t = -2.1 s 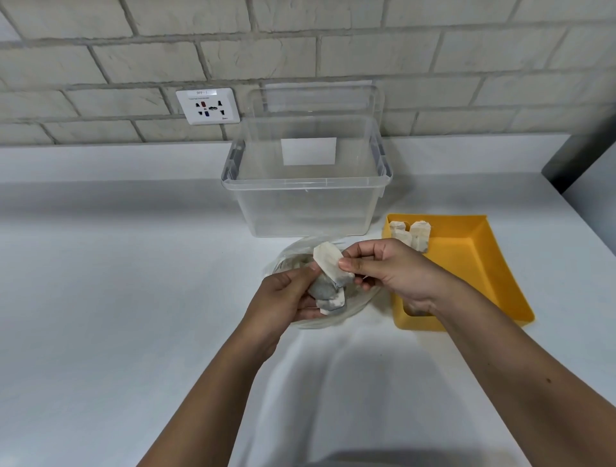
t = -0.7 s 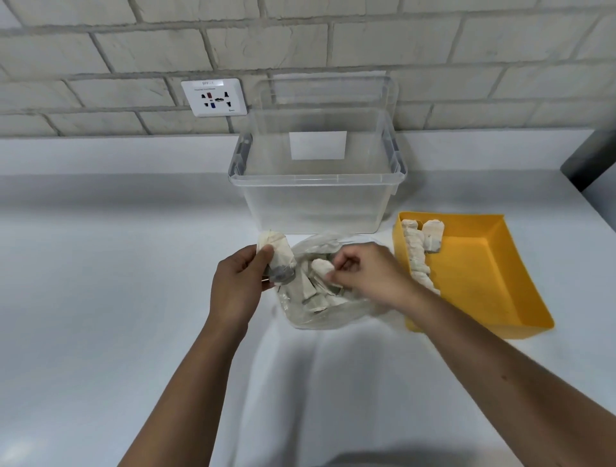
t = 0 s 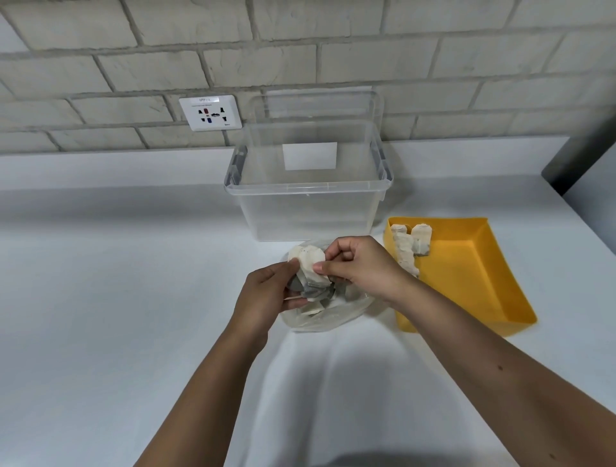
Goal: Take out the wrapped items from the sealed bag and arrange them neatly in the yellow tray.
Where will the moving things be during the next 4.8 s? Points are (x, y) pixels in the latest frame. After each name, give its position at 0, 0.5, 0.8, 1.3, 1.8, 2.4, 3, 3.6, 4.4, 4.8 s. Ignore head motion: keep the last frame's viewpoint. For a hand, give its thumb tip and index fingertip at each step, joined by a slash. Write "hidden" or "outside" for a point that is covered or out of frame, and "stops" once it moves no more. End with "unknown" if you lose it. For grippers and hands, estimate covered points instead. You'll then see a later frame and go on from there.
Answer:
first stack of white tea bags: (306, 276) (289, 273) (289, 275) (328, 265) (403, 264) (401, 264) (400, 266) (398, 264) (413, 270) (408, 265)
white tea bag: (314, 267) hidden hidden hidden hidden hidden (444, 258) (421, 257) hidden hidden
white tea bag: hidden (309, 311) (310, 311) (451, 238) (427, 251) (425, 247) (434, 241) (434, 241) (434, 241) hidden
white tea bag: hidden hidden hidden hidden hidden hidden hidden hidden (438, 259) (456, 245)
left hand: (294, 261)/(312, 272) (282, 267)/(291, 269) (282, 269)/(292, 270) (319, 258)/(327, 265) (396, 255)/(402, 260) (397, 256)/(402, 264) (397, 256)/(404, 264) (394, 255)/(401, 262) (415, 257)/(419, 267) (405, 257)/(406, 266)
right hand: (313, 269)/(323, 265) (311, 321)/(312, 308) (319, 313)/(311, 304) (456, 237)/(457, 234) (430, 243)/(434, 241) (427, 232)/(436, 233) (450, 253)/(452, 257) (428, 250)/(432, 252) (422, 263)/(429, 261) (454, 245)/(458, 247)

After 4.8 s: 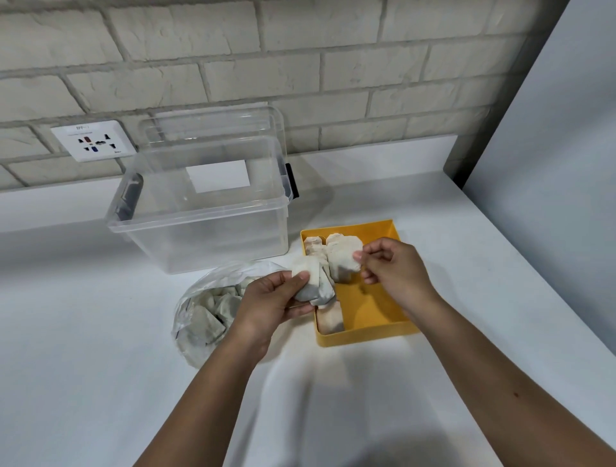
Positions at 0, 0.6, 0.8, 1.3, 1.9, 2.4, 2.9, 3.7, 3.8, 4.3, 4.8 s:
white tea bag: hidden hidden hidden hidden (321, 266) (349, 276) (347, 277) (343, 271) (343, 271) stops
white tea bag: hidden hidden hidden hidden hidden hidden hidden (326, 274) (333, 272) (347, 290) (344, 279)
left hand: (307, 274)/(312, 282) (300, 274)/(305, 281) (298, 272)/(306, 279) (311, 272)/(319, 280) (326, 290)/(323, 277) (302, 283)/(300, 278) (301, 286)/(301, 283) (301, 271)/(310, 278) stops
right hand: (355, 254)/(360, 255) (344, 271)/(351, 268) (338, 258)/(347, 255) (319, 273)/(326, 271) (332, 259)/(335, 265) (354, 273)/(355, 264) (354, 270)/(355, 263) (327, 272)/(329, 270) (337, 271)/(340, 265) (350, 288)/(354, 283) (343, 271)/(353, 256)

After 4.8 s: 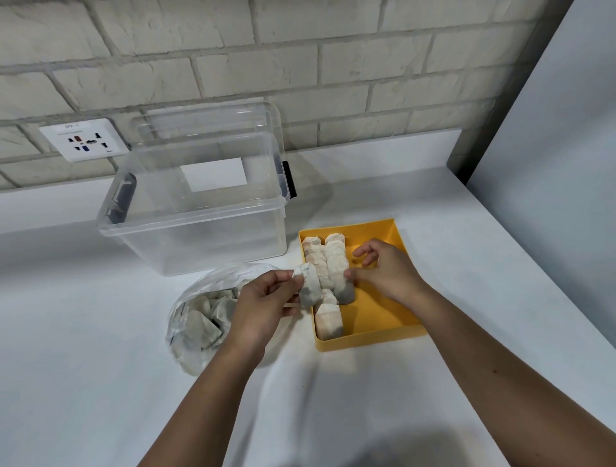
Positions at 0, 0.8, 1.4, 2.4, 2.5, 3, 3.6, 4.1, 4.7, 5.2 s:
first stack of white tea bags: (307, 285) (348, 294) stops
second stack of white tea bags: hidden hidden hidden (233, 317) (235, 318) (214, 298) (203, 306) (189, 310) (215, 309) (188, 307)
left hand: (300, 277)/(301, 279) (308, 290)/(305, 276) (278, 278)/(280, 266) (220, 313)/(217, 308) (221, 313)/(217, 315) (194, 302)/(193, 303) (197, 302)/(202, 307) (184, 299)/(191, 307) (200, 299)/(212, 302) (176, 302)/(182, 300)
right hand: (343, 272)/(354, 257) (355, 296)/(360, 298) (342, 273)/(351, 268) (246, 312)/(237, 296) (254, 307)/(240, 294) (229, 298)/(232, 303) (211, 297)/(218, 296) (244, 317)/(247, 310) (215, 304)/(219, 301) (236, 294)/(233, 298)

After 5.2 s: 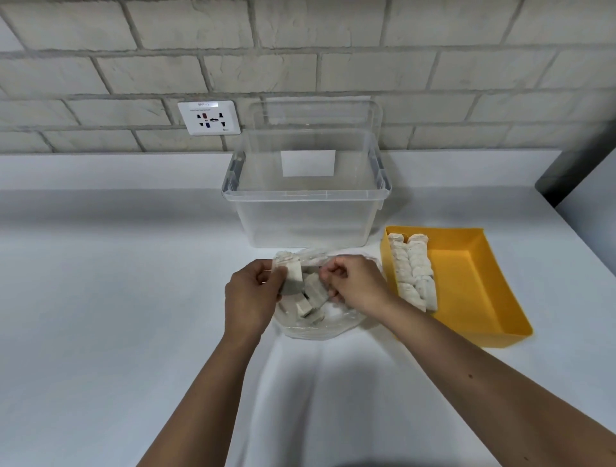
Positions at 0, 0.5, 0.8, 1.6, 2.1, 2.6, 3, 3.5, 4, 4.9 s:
second stack of white tea bags: (290, 274) (285, 275) (291, 276) (318, 280) (310, 279) (300, 280) (292, 279) (299, 281) (299, 274) (278, 262)
long unfolded white tea bag: hidden hidden (343, 285) (338, 271) (324, 284) (308, 287) (296, 286) (303, 288) hidden hidden
white tea bag: hidden hidden hidden hidden hidden hidden hidden (346, 281) (307, 294) (287, 277)
left hand: (281, 268)/(286, 267) (274, 269)/(280, 269) (279, 269)/(287, 270) (309, 271)/(317, 279) (313, 275)/(320, 279) (300, 268)/(304, 270) (287, 265)/(295, 270) (288, 272)/(299, 276) (304, 269)/(309, 271) (278, 255)/(279, 253)
right hand: (327, 272)/(324, 276) (328, 288)/(325, 291) (346, 274)/(344, 279) (337, 247)/(335, 250) (313, 265)/(325, 283) (322, 275)/(324, 274) (314, 317)/(311, 309) (345, 257)/(341, 257) (318, 285)/(314, 280) (320, 296)/(333, 288)

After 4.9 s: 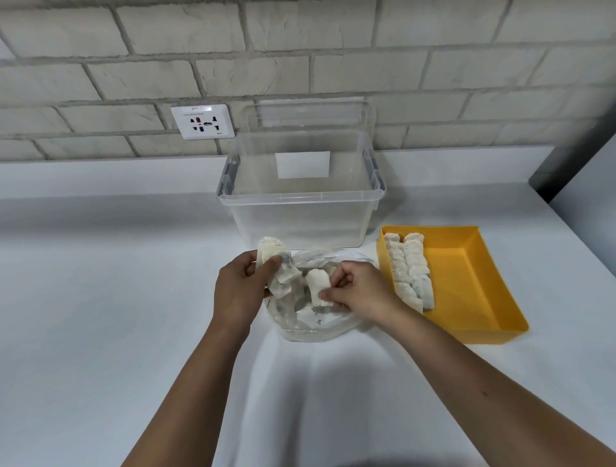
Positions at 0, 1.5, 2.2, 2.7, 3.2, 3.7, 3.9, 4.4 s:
second stack of white tea bags: (276, 265) (403, 283) (411, 286) (385, 272) (387, 279) (401, 276) stops
long unfolded white tea bag: hidden hidden hidden (396, 281) (398, 286) (411, 286) (425, 288) (439, 280)
white tea bag: (286, 279) (416, 300) (431, 298) (454, 307) (433, 303) (454, 312) stops
white tea bag: (320, 288) (430, 300) (430, 299) (430, 298) hidden hidden hidden hidden
left hand: (276, 257)/(277, 256) (406, 278)/(406, 276) (407, 277)/(413, 280) (378, 265)/(387, 267) (381, 268)/(388, 272) (396, 268)/(399, 271) (402, 267)/(405, 271) (402, 263)/(407, 270)
right hand: (320, 298)/(332, 289) (431, 287)/(439, 274) (428, 284)/(431, 273) (450, 294)/(449, 295) (427, 291)/(434, 289) (435, 260)/(439, 258) (425, 276)/(430, 257) (429, 285)/(421, 266)

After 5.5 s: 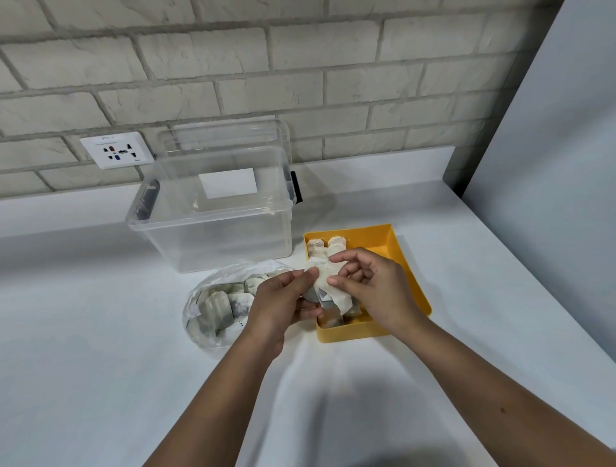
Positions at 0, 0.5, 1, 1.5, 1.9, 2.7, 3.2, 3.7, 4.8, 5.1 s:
second stack of white tea bags: (317, 287) (316, 278) (315, 284) (316, 284) (323, 287) (312, 290) (319, 292) (338, 265) (352, 247) (352, 239)
long unfolded white tea bag: (334, 286) (348, 279) (355, 313) (352, 305) (351, 304) hidden hidden hidden hidden hidden
left hand: (317, 271)/(320, 278) (307, 267)/(308, 269) (311, 276)/(306, 284) (308, 276)/(307, 281) (315, 276)/(317, 282) (312, 278)/(310, 288) (316, 282)/(318, 290) (327, 260)/(331, 264) (307, 260)/(307, 251) (241, 253)/(246, 243)
right hand: (329, 279)/(330, 261) (350, 262)/(346, 254) (352, 301)/(352, 299) (347, 318)/(350, 291) (343, 271)/(347, 262) (355, 311)/(359, 306) (352, 314)/(360, 303) (340, 267)/(347, 267) (359, 245)/(364, 244) (320, 260)/(317, 253)

